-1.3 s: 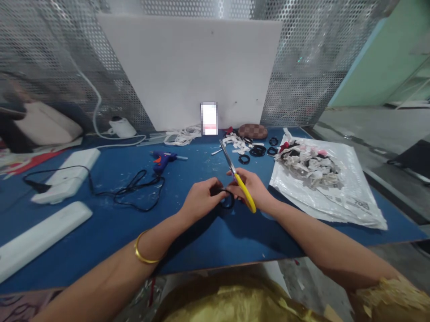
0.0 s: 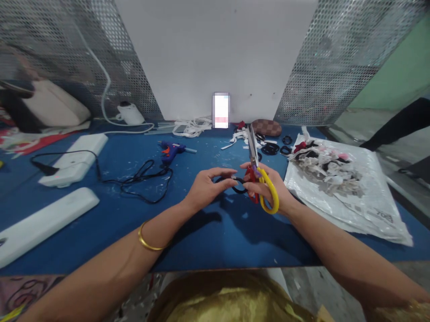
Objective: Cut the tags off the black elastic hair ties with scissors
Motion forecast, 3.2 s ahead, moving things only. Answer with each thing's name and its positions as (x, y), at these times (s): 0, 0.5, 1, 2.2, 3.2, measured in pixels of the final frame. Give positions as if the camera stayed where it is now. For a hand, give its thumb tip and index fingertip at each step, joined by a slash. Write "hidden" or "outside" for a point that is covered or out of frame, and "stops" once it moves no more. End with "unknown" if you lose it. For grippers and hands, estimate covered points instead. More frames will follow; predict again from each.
scissors with yellow and red handles: (258, 172) (262, 168) (267, 167) (269, 167) (263, 171)
black elastic hair tie: (240, 185) (241, 182) (244, 177) (245, 176) (238, 176)
left hand: (236, 179)/(236, 176) (206, 157)/(205, 169) (227, 169)/(230, 174) (230, 169)/(233, 175) (235, 176)/(238, 182)
right hand: (243, 186)/(243, 169) (249, 181)/(245, 165) (253, 176)/(249, 161) (256, 176)/(251, 161) (247, 179)/(248, 165)

